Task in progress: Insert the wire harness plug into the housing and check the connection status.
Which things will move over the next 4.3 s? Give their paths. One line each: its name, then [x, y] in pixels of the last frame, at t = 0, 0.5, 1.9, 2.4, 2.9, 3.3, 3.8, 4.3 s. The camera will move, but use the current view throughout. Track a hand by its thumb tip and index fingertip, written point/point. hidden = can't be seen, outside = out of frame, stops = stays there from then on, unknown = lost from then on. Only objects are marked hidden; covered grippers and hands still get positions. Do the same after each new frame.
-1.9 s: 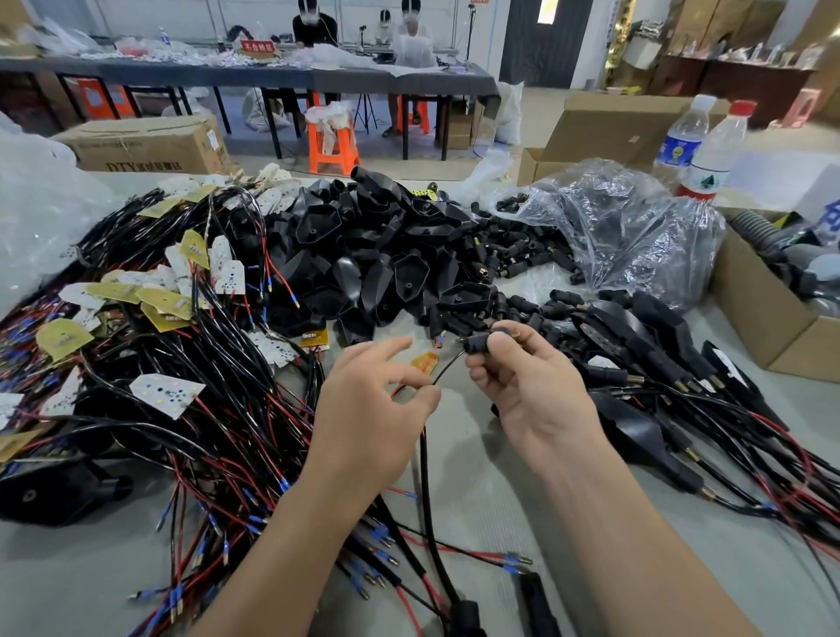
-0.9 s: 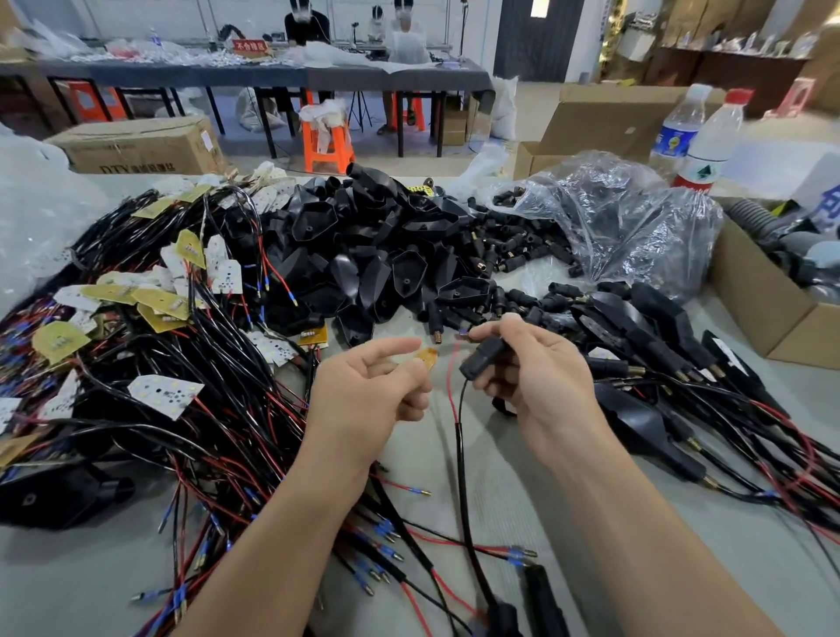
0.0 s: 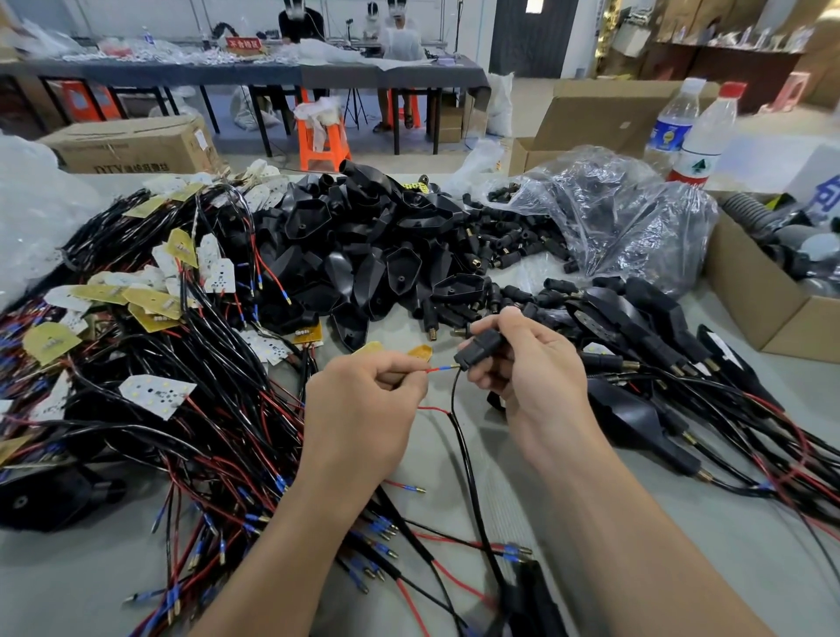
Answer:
black rubber stem with threaded tip: [479, 348] [456, 354] [442, 343] [461, 353] [441, 376] [444, 367] [438, 374] [451, 383]
black plastic mirror housing: [516, 615] [516, 615] [516, 615] [516, 615] [516, 615] [516, 615] [516, 615] [531, 624]
red and black wire harness with LED board: [471, 489] [478, 492] [428, 480] [436, 493] [458, 495] [460, 489] [442, 486] [501, 481]
left hand: [423, 371]/[434, 365] [427, 379]/[442, 380] [407, 349]/[415, 347] [430, 390]/[448, 367] [448, 406]/[417, 319] [444, 390]/[429, 352] [429, 400]/[434, 414] [399, 333]/[416, 351]
right hand: [504, 310]/[473, 331] [476, 321]/[453, 336] [460, 323]/[436, 339] [478, 315]/[463, 352] [443, 341]/[423, 361] [446, 337]/[431, 352] [436, 354]/[429, 359] [432, 350]/[410, 376]

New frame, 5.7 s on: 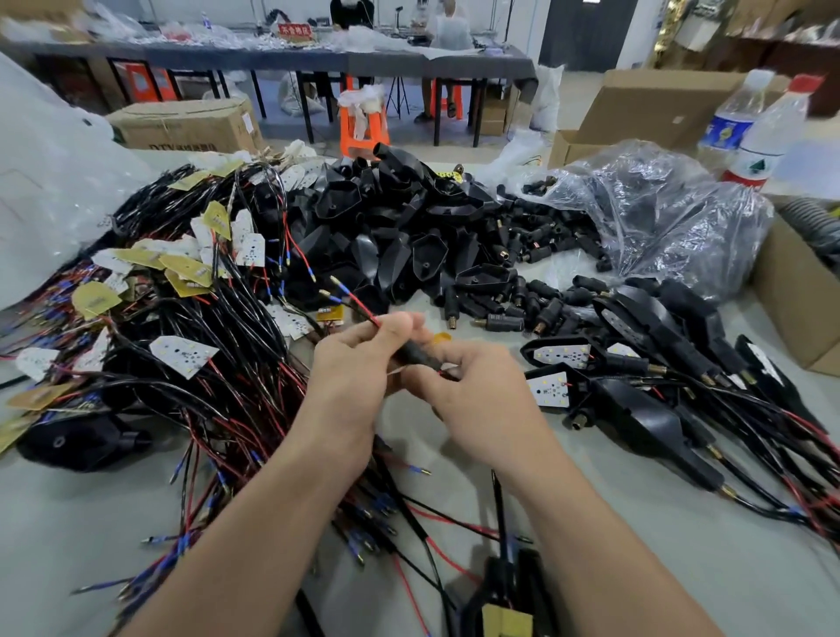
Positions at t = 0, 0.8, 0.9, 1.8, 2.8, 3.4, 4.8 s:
black rubber stem with threaded tip: [417, 356] [405, 352] [408, 350] [402, 368] [518, 358] [536, 338] [486, 382]
black plastic mirror housing: [504, 607] [504, 564] [504, 565] [482, 592] [420, 417] [424, 384] [375, 394]
red and black wire harness with LED board: [496, 486] [499, 454] [497, 454] [463, 457] [567, 305] [584, 287] [603, 349]
left hand: [401, 316]/[426, 327] [387, 296]/[420, 330] [392, 312]/[425, 317] [376, 315]/[420, 317] [460, 478]/[452, 370] [449, 428]/[448, 372] [361, 382]/[387, 364]
right hand: [402, 371]/[404, 378] [419, 378]/[430, 360] [420, 381]/[431, 370] [406, 398]/[433, 431] [480, 378]/[470, 403] [489, 359]/[479, 368] [506, 379]/[500, 364]

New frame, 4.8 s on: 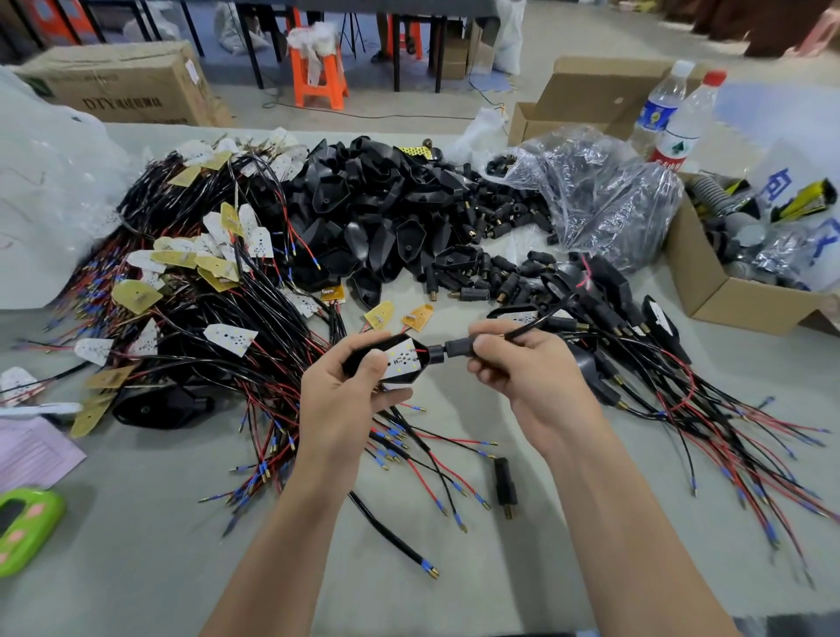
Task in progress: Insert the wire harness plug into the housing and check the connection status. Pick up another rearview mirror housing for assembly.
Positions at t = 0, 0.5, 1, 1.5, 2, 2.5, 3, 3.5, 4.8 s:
black rubber stem with threaded tip: [462, 347] [467, 361] [472, 361] [454, 369] [481, 368] [528, 347] hidden hidden hidden
black plastic mirror housing: [391, 361] [392, 370] [393, 367] [389, 373] [430, 377] [471, 332] [490, 353] [498, 345] [498, 345]
red and black wire harness with LED board: [538, 320] [537, 340] [555, 345] [544, 347] [568, 341] [611, 343] [614, 371] [618, 400] hidden
red and black wire harness with LED board: [350, 349] [350, 349] [350, 349] [350, 349] [350, 349] [350, 349] [342, 343] [334, 339] [518, 267]
left hand: [377, 353]/[396, 340] [374, 362]/[398, 348] [380, 354]/[399, 341] [376, 360]/[400, 353] [402, 366]/[429, 355] [420, 320]/[441, 319] [377, 327]/[375, 296] [318, 348]/[313, 324] [420, 319]/[426, 324]
right hand: [475, 344]/[471, 335] [477, 385]/[480, 351] [487, 360]/[483, 348] [470, 371]/[467, 360] [492, 361]/[486, 349] [530, 360]/[528, 345] [494, 353]/[490, 307] [340, 324]/[328, 320] [508, 275]/[501, 271]

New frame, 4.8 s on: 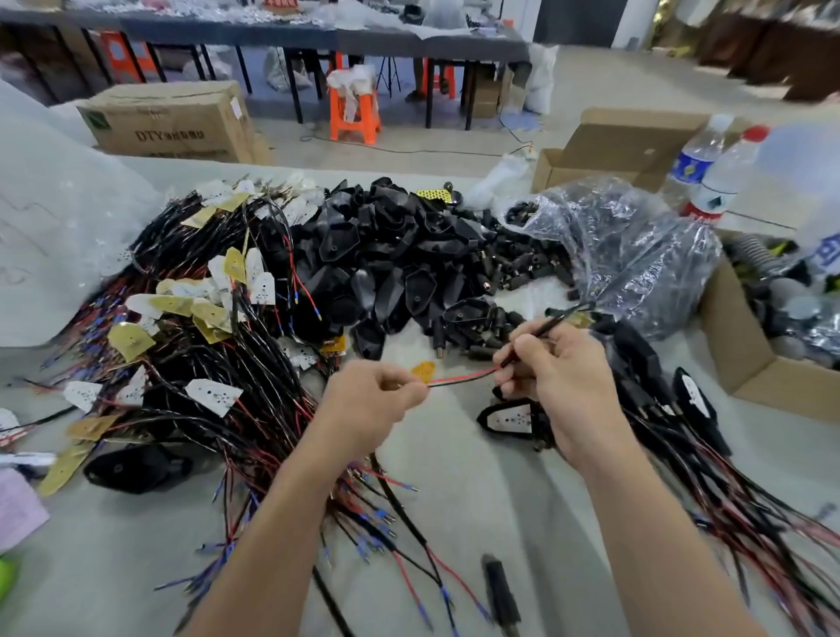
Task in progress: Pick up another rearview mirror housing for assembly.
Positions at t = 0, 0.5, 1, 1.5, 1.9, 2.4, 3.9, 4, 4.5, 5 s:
red and black wire harness with LED board: [532, 338] [517, 337] [505, 364] [506, 354] [508, 360] [465, 351] [503, 351] [504, 350] [507, 339] [471, 372]
black plastic mirror housing: [369, 339] [380, 331] [365, 404] [349, 394] stops
black plastic mirror housing: [467, 313] [467, 313] [467, 313] [465, 314] [455, 313] [417, 396] [394, 448] [394, 462] [387, 419] [409, 432]
left hand: [421, 386]/[427, 394] [378, 349]/[380, 343] [366, 412]/[375, 394] [456, 329]/[444, 288] [450, 333]/[461, 310] [412, 404]/[422, 372] [390, 405]/[431, 421] [390, 406]/[434, 423] [381, 385]/[405, 412] [404, 382]/[439, 407]
right hand: [521, 346]/[512, 342] [487, 367]/[483, 344] [482, 396]/[474, 373] [499, 407]/[476, 395] [500, 416]/[477, 407] [463, 407]/[440, 390] [476, 359]/[466, 361] [478, 361]/[466, 362] [478, 365]/[468, 367] [425, 406]/[417, 395]

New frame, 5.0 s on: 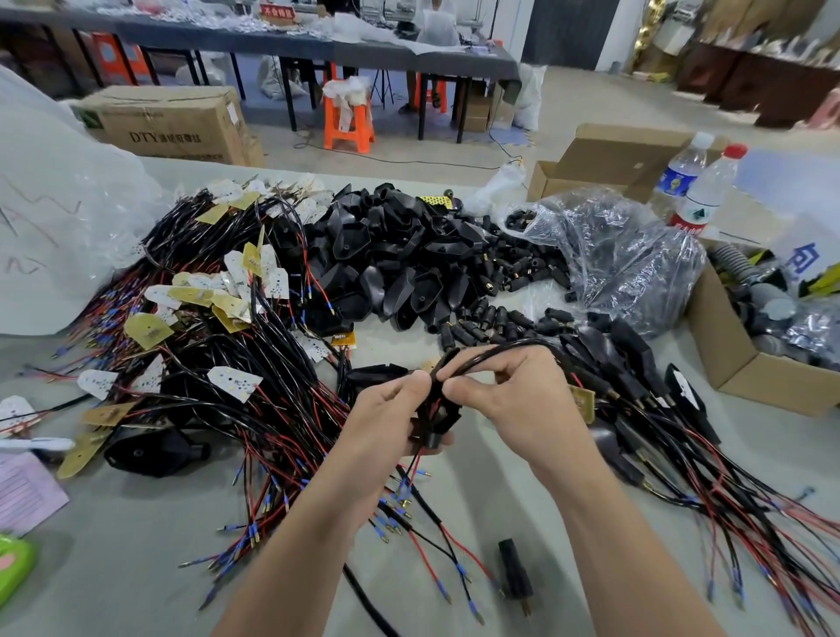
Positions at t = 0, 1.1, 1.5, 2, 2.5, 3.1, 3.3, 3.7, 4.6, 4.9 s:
red and black wire harness with LED board: [492, 352] [438, 369] [467, 400] [486, 491] [477, 484] [486, 495] [471, 467] [527, 429] [416, 443] [412, 404]
black plastic mirror housing: [433, 410] [485, 345] [562, 327] [462, 362] [459, 373] [451, 381] [508, 327] [638, 363] [564, 468] [564, 468]
left hand: [424, 366]/[457, 389] [398, 375]/[419, 384] [395, 423]/[415, 423] [431, 363]/[437, 352] [443, 358]/[452, 347] [444, 369]/[450, 336] [479, 419]/[492, 397] [420, 423]/[436, 428] [381, 364]/[385, 375] [387, 341]/[395, 347]
right hand: [446, 387]/[439, 376] [503, 336]/[489, 341] [574, 313]/[554, 316] [470, 341]/[453, 340] [467, 353]/[445, 342] [443, 387]/[423, 353] [489, 338]/[494, 304] [617, 365]/[625, 345] [422, 459]/[405, 456] [414, 406]/[395, 405]

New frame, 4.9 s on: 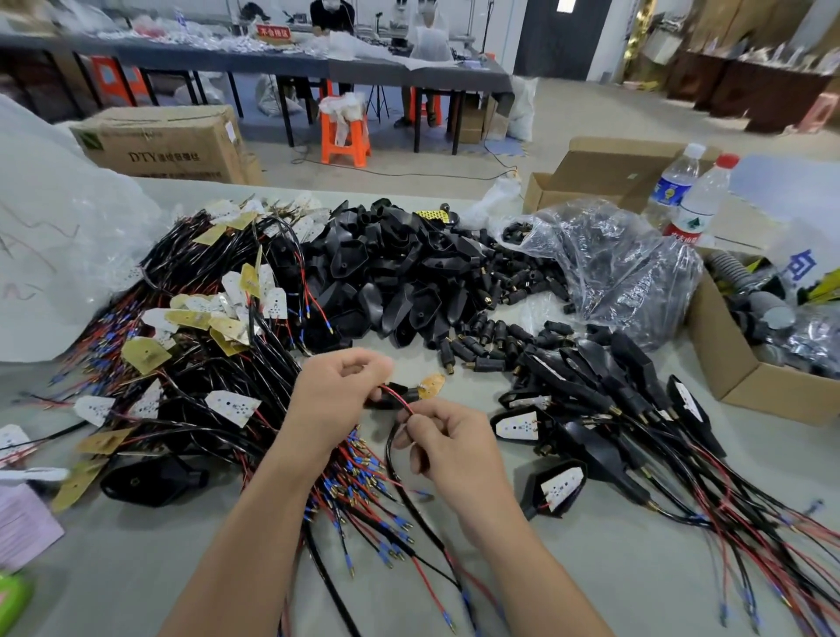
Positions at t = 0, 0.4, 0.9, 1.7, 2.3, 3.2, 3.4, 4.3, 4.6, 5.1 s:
red and black wire harness with LED board: [413, 423] [470, 452] [490, 453] [470, 397] [479, 394] [471, 426] [466, 463] [445, 484] stops
black rubber stem with threaded tip: [446, 355] [446, 355] [427, 367] [394, 389] [399, 392] [449, 422] [458, 415] [399, 390] [402, 392] [409, 392]
left hand: [387, 359]/[395, 366] [408, 378]/[417, 372] [447, 348]/[441, 336] [407, 390]/[395, 363] [414, 396]/[401, 375] [460, 434]/[448, 407] [456, 409]/[465, 403] [367, 363]/[386, 367] [371, 363]/[391, 371] [382, 363]/[401, 377]
right hand: [415, 425]/[396, 425] [464, 402]/[449, 396] [479, 409]/[469, 403] [457, 387]/[447, 397] [467, 386]/[462, 399] [467, 393]/[456, 418] [463, 388]/[449, 409] [444, 409]/[436, 411] [439, 412]/[439, 422] [435, 414]/[437, 433]

